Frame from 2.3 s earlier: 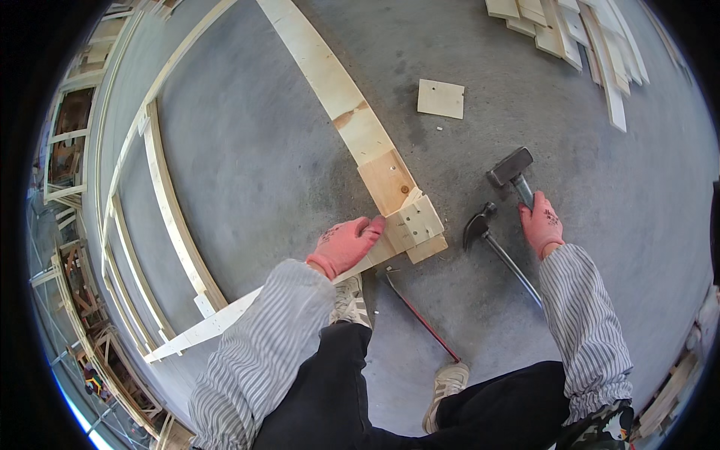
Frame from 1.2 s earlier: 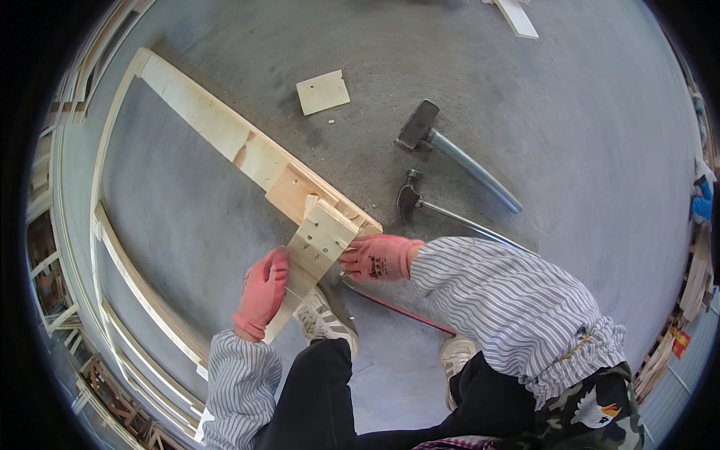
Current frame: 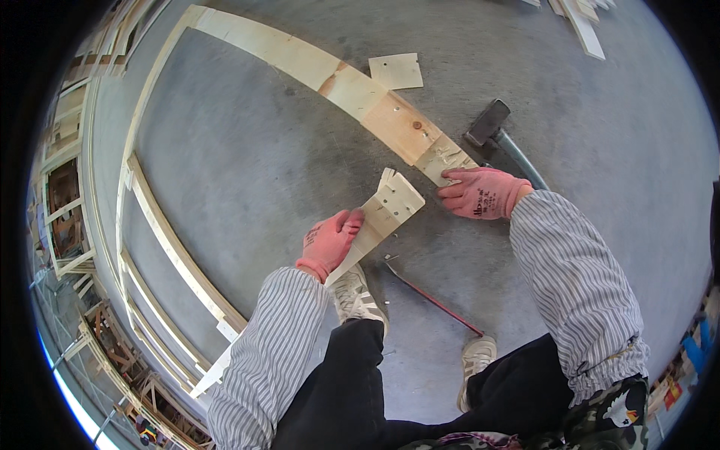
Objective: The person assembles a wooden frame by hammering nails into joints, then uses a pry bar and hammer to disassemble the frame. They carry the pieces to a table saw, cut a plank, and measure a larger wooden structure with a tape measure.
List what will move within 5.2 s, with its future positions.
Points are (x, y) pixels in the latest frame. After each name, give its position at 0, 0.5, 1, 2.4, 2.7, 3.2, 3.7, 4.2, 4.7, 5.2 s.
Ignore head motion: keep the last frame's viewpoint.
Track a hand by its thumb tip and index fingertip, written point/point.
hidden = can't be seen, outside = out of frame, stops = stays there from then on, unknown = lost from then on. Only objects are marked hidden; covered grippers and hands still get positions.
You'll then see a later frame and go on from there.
wide wooden plank with nailed block: (326, 79) (304, 69) (303, 67) (289, 45) (244, 85) (230, 116) (245, 98) (285, 57) (284, 52) (212, 133)
left hand: (350, 222)/(351, 224) (372, 216)/(363, 220) (396, 252)/(366, 205) (380, 241)/(362, 196) (382, 239)/(364, 200) (255, 230)/(307, 203) (281, 205)/(324, 178) (376, 136)/(399, 137) (373, 145)/(396, 142) (242, 288)/(275, 262)
right hand: (459, 216)/(444, 214) (461, 220)/(444, 216) (442, 211)/(454, 160) (478, 200)/(476, 129) (390, 279)/(385, 221) (326, 320)/(329, 271) (367, 260)/(388, 241) (453, 170)/(455, 184) (456, 180)/(470, 183) (286, 319)/(317, 306)

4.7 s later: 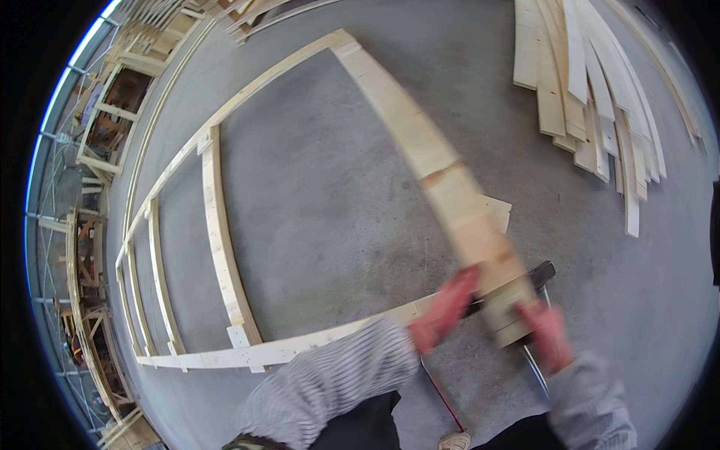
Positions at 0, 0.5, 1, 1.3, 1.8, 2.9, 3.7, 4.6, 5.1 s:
claw hammer with steel handle: (533, 366) (533, 366) (533, 366) (533, 366) hidden (522, 345) (525, 346) (526, 348) outside
wide wooden plank with nailed block: (430, 152) (343, 179) (464, 129) (359, 177) (416, 171) (434, 164) stops
left hand: (476, 266)/(480, 265) (302, 318)/(336, 310) (454, 368)/(466, 334) (315, 313)/(337, 297) (329, 315)/(345, 304) (434, 306)/(426, 281) (447, 260)/(444, 256) (415, 374)/(420, 369) (477, 442)/(467, 438)
right hand: (513, 307)/(515, 310) (352, 363)/(366, 361) (576, 253)/(566, 268) (389, 362)/(406, 355) (482, 312)/(485, 319) (524, 370)/(532, 360) (519, 366)/(529, 359) (517, 366)/(525, 361) outside

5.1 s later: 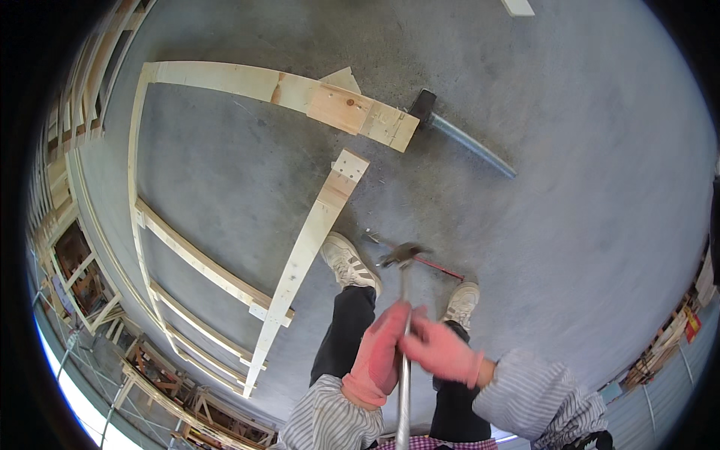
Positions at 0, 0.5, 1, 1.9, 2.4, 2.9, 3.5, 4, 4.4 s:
small sledgehammer with metal handle: (456, 134) (453, 129) (469, 200) (417, 293) (419, 324) (427, 333) (366, 422) outside outside
claw hammer with steel handle: (405, 321) (372, 293) (372, 286) (390, 297) (398, 296) (405, 295) (336, 395) outside outside
red pry bar: (425, 261) (425, 261) (425, 261) (425, 261) (425, 261) (438, 265) (405, 435) hidden hidden
left hand: (403, 308)/(413, 301) (387, 282)/(389, 281) (386, 273)/(384, 271) (413, 286)/(414, 282) (423, 300)/(426, 297) (432, 304)/(433, 296) (368, 394)/(375, 379) outside outside/(190, 409)
right hand: (396, 334)/(400, 340) (473, 154)/(484, 139) (480, 240)/(490, 241) (417, 338)/(418, 321) (446, 293)/(441, 292) (437, 266)/(442, 262) outside outside unknown

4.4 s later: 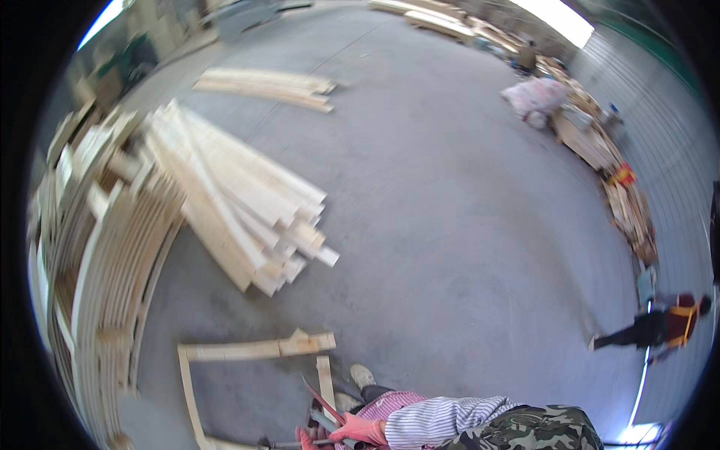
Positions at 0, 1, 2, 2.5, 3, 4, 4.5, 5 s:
small sledgehammer with metal handle: (326, 421) (384, 408) (368, 439) (370, 428) (305, 431) (289, 425) (337, 405) (293, 422)
claw hammer with steel handle: (292, 444) hidden (175, 383) outside outside outside (161, 415) (134, 312)
red pry bar: (326, 407) (410, 398) (397, 434) (405, 415) (342, 411) (330, 408) (328, 424) (327, 438)
left hand: (316, 437)/(313, 425) (202, 367)/(208, 372) (145, 361)/(150, 362) outside outside outside (147, 396)/(145, 400) (141, 297)/(144, 300)
right hand: (325, 437)/(335, 427) (385, 397)/(379, 404) (374, 438)/(370, 444) (374, 427)/(377, 435) (312, 433)/(321, 441) (296, 429)/(302, 433) (341, 404)/(342, 413) (303, 423)/(299, 429)

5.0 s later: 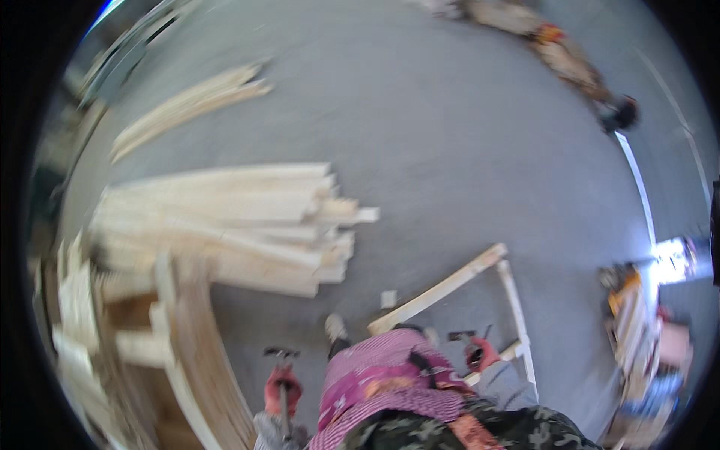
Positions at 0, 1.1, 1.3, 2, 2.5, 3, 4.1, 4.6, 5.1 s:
small sledgehammer with metal handle: (467, 343) (383, 420) (384, 409) (389, 354) (373, 352) (420, 331) (413, 279) (374, 243) (344, 243)
claw hammer with steel handle: (282, 388) (369, 235) (375, 236) (399, 190) hidden hidden hidden (360, 204) (360, 204)
red pry bar: (484, 341) (387, 438) (388, 428) (389, 375) (370, 371) (437, 314) (414, 285) (387, 252) (373, 265)
left hand: (277, 368)/(281, 368) (409, 241)/(407, 243) (406, 234)/(405, 237) (410, 189)/(406, 187) (418, 227)/(414, 227) (417, 325)/(411, 325) (401, 286)/(396, 274) (384, 265)/(383, 253) (368, 275)/(368, 268)
right hand: (474, 337)/(474, 344) (387, 425)/(381, 421) (389, 416)/(382, 410) (387, 360)/(382, 352) (377, 355)/(372, 348) (407, 304)/(409, 309) (409, 278)/(417, 268) (379, 240)/(387, 232) (363, 230)/(364, 227)

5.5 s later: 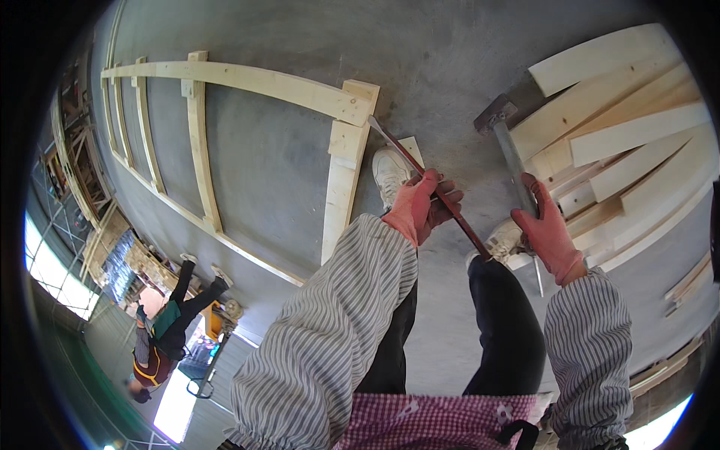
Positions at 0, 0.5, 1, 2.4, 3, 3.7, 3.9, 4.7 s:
small sledgehammer with metal handle: (512, 157) (521, 159) (521, 161) (512, 167) (500, 159) (498, 156) (503, 158) (502, 170)
red pry bar: (433, 188) (438, 158) (438, 156) (411, 188) (435, 160) (433, 157) (433, 161) (442, 144)
left hand: (434, 168)/(442, 175) (439, 143)/(441, 150) (432, 139)/(434, 144) (420, 182)/(420, 184) (437, 157)/(435, 158) (443, 173)/(454, 160) (442, 181)/(443, 169) (461, 158)/(456, 148)
right hand: (516, 215)/(520, 185) (526, 196)/(527, 173) (526, 195)/(527, 174) (518, 207)/(518, 192) (484, 201)/(485, 200) (478, 198)/(484, 198) (490, 198)/(495, 195) (493, 197)/(493, 194)

